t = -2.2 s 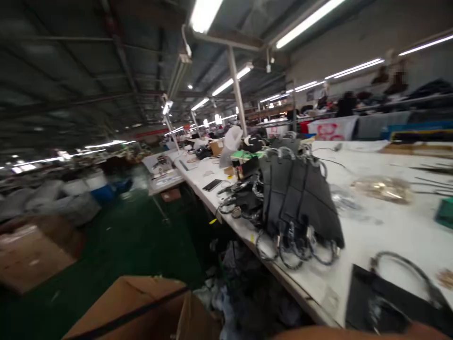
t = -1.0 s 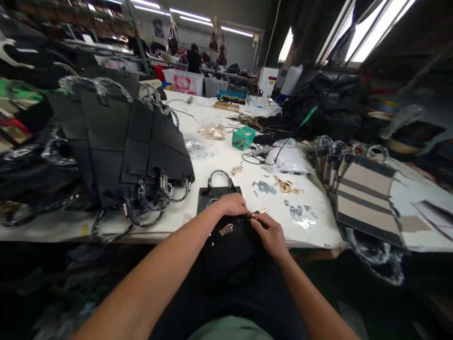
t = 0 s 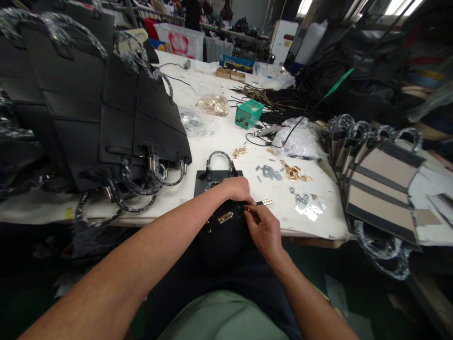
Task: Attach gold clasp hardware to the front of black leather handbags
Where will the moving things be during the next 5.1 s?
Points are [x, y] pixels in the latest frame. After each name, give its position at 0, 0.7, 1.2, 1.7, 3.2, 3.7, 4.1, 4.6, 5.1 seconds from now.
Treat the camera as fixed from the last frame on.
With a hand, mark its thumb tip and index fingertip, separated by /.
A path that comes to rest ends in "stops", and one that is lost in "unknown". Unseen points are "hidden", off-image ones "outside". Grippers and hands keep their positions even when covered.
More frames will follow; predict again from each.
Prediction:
black handbag panel with beige lining: [226, 236] [225, 238] [225, 239] [226, 241] [296, 231] [307, 199] [391, 227] [404, 182] [388, 171]
black handbag panel with beige lining: [204, 181] [204, 181] [204, 181] [204, 181] [204, 181] [204, 181] [204, 181] [220, 204] [223, 207]
left hand: [257, 207]/[246, 201] [243, 206]/[241, 206] [243, 206]/[241, 205] [241, 203]/[240, 208] [272, 233]/[265, 210] [305, 217]/[290, 186] [309, 254]/[321, 229] [204, 190]/[193, 177] [208, 185]/[200, 171]
right hand: [249, 212]/[247, 210] [250, 212]/[247, 208] [251, 212]/[246, 209] [249, 214]/[244, 208] [374, 246]/[349, 234] [323, 261]/[369, 216] outside [399, 159]/[399, 155] [240, 158]/[239, 155]

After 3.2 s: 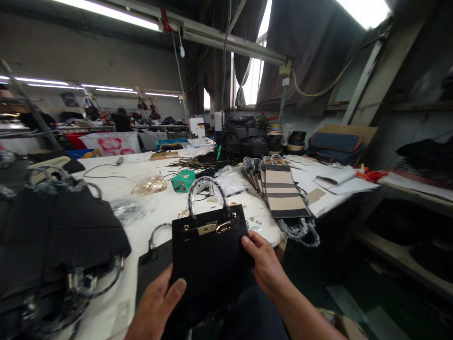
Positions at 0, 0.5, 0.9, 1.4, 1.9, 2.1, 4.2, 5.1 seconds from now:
black handbag panel with beige lining: [211, 260] [209, 236] [265, 226] [281, 190] [277, 188] stops
black handbag panel with beige lining: [154, 267] [154, 267] [154, 267] [178, 284] [184, 287] [185, 283] [176, 258] [177, 259]
left hand: [181, 271]/[189, 257] [208, 246]/[201, 229] [232, 272]/[233, 246] [148, 276]/[134, 269] [153, 268]/[141, 258] [155, 268]/[160, 259] [165, 273]/[170, 266] [168, 271]/[171, 264]
right hand: [244, 239]/[239, 240] [220, 269]/[233, 225] [273, 194]/[270, 190] [263, 178]/[263, 176] [183, 223]/[182, 220] [181, 224]/[179, 220] unknown

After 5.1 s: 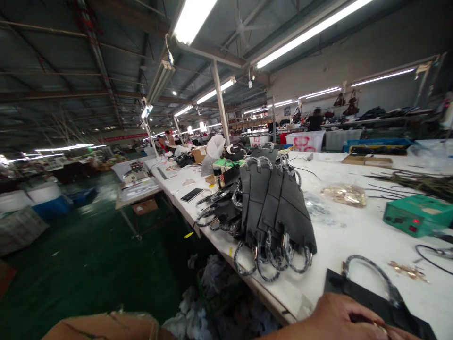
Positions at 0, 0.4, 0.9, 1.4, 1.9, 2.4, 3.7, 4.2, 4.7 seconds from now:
black handbag panel with beige lining: [375, 312] [375, 314] outside outside outside outside outside [366, 304] outside
gold turn-lock clasp: hidden hidden [390, 317] [405, 319] [412, 314] [408, 303] [388, 302] hidden hidden
left hand: [391, 338]/[385, 323] [391, 339]/[386, 326] [382, 321]/[384, 312] [357, 298]/[339, 265] [368, 292]/[376, 296] [360, 290]/[372, 297] [361, 291]/[371, 298] [364, 300]/[367, 308] [365, 298]/[368, 305]

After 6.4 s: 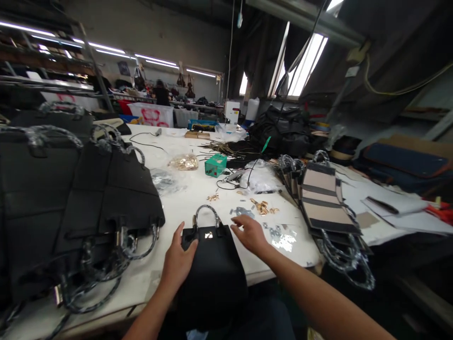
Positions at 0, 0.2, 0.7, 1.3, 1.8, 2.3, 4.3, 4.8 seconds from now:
black handbag panel with beige lining: [211, 269] [212, 269] [215, 270] [207, 277] [204, 283] [200, 289] [175, 275] [191, 294]
gold turn-lock clasp: [209, 235] [211, 235] [209, 238] [200, 242] [197, 245] [194, 249] hidden [194, 248]
small gold strap loop: hidden hidden [261, 206] [238, 228] [236, 233] [222, 231] hidden [174, 257]
left hand: [195, 238]/[186, 225] [197, 239]/[193, 233] [199, 235]/[191, 247] [180, 244]/[184, 245] unknown
right hand: [234, 226]/[233, 220] [261, 212]/[261, 211] [264, 207]/[262, 208] [240, 228]/[239, 229] [239, 235]/[237, 234] [222, 235]/[222, 233] unknown

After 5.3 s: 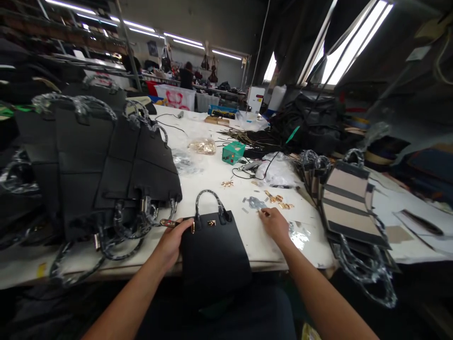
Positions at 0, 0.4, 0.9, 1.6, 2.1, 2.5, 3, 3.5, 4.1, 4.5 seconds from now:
black handbag panel with beige lining: [214, 257] [213, 256] [206, 260] [215, 263] [219, 265] [218, 266] [218, 265] [218, 264] [220, 269] [219, 271]
gold turn-lock clasp: [212, 223] [210, 223] [207, 227] [214, 231] [215, 229] [212, 230] [214, 229] [214, 232] [216, 240] [216, 241]
small gold strap loop: [193, 228] hidden hidden hidden hidden hidden [195, 240] [195, 243] [196, 255] [196, 257]
small gold strap loop: [264, 212] [248, 216] [216, 216] hidden hidden hidden [231, 226] [232, 223] [236, 230] [234, 230]
left hand: [194, 221]/[194, 224] [198, 223]/[199, 221] [196, 225]/[196, 223] [198, 227]/[197, 225] [202, 228]/[198, 225] [197, 229]/[194, 226] [183, 217]/[199, 226] [207, 212]/[216, 221] [210, 237]/[221, 228] [210, 239]/[221, 227]
right hand: [263, 213]/[262, 213] [248, 218]/[250, 217] [219, 218]/[217, 216] [238, 206]/[236, 206] [220, 214]/[218, 212] [230, 220]/[228, 220] [235, 229]/[232, 227] [234, 225]/[230, 223] [239, 232]/[236, 227] [239, 233]/[234, 231]

